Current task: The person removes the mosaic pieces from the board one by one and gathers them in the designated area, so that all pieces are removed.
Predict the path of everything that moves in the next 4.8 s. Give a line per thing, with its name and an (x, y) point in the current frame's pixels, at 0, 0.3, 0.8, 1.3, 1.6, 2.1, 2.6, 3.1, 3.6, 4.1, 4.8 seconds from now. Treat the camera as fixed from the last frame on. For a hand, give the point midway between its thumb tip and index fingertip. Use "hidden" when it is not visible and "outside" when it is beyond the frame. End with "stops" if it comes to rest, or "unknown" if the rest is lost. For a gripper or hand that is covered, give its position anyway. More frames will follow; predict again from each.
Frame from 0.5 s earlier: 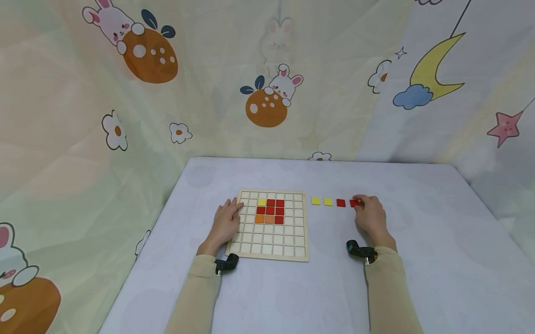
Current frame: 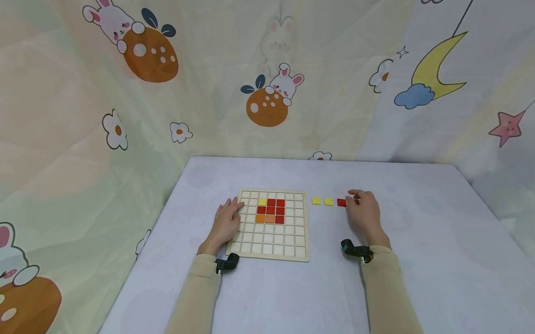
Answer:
red square mosaic tile: (279, 220) (279, 220) (279, 220) (279, 220) (279, 220) (279, 220) (279, 220) (279, 219) (279, 220) (279, 219) (291, 212)
right hand: (351, 196) (338, 196) (313, 201) (299, 207) (293, 211) (283, 218) (281, 221) (281, 221) (280, 221) (280, 220) (291, 214)

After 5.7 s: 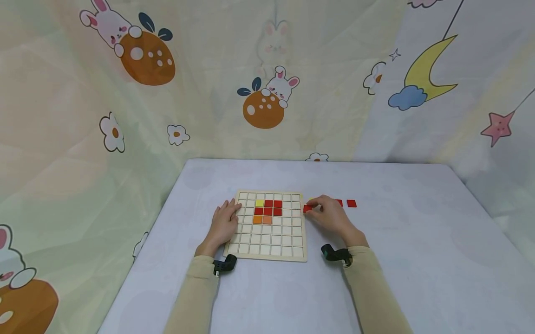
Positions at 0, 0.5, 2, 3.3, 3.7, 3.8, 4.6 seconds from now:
right hand: (309, 210) (317, 213) (316, 214) (283, 219) (274, 223) (273, 223) (268, 222)

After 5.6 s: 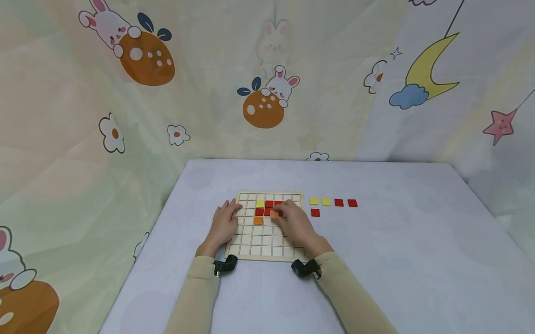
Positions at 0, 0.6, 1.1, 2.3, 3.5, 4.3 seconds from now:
light orange square mosaic tile: (274, 213) (287, 210) (302, 208) (324, 208) (328, 213) (329, 213)
right hand: (274, 215) (287, 211) (304, 209) (327, 208) (330, 214) (331, 213)

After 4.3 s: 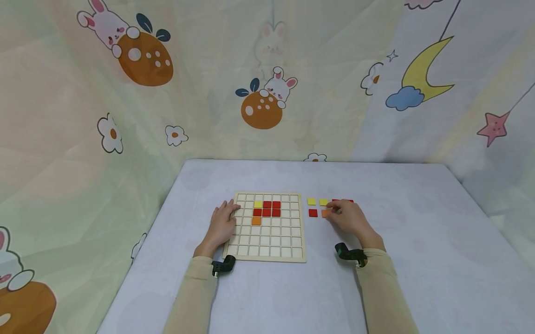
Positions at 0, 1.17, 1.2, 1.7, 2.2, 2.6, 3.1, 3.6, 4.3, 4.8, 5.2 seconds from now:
red square mosaic tile: (276, 212) (276, 212) (276, 212) (276, 212) (276, 212) (276, 213) (276, 213) (279, 210) (289, 212) (299, 210) (310, 209)
right hand: (329, 213) (288, 216) (287, 216) (279, 215) (278, 215) (277, 214) (277, 214) (279, 212) (290, 213) (299, 212) (311, 211)

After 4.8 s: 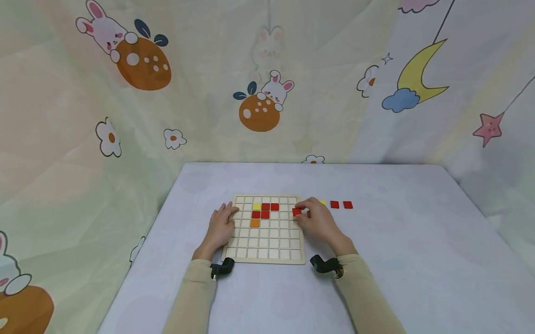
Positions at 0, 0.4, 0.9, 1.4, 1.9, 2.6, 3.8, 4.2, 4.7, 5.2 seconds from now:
red square mosaic tile: (297, 212) (308, 210) (321, 208) (330, 208) (336, 210) (337, 214) stops
right hand: (297, 213) (309, 212) (322, 209) (332, 210) (338, 213) (340, 216) (342, 211) (332, 209) (303, 216) (287, 221)

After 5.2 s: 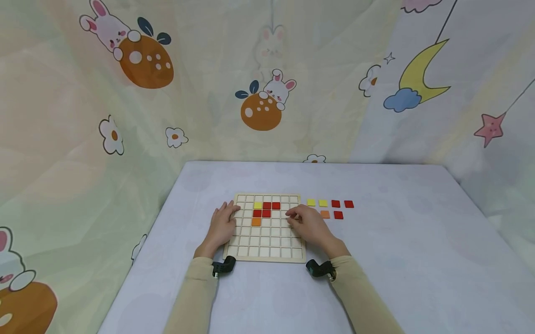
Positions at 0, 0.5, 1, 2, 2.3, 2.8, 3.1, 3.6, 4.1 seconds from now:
orange square mosaic tile: (256, 222) (256, 222) (256, 222) (255, 222) (256, 222) (258, 221) (265, 220) (279, 217) (301, 212)
right hand: (288, 220) (274, 226) (264, 226) (257, 223) (257, 223) (258, 222) (265, 220) (280, 219) (301, 213)

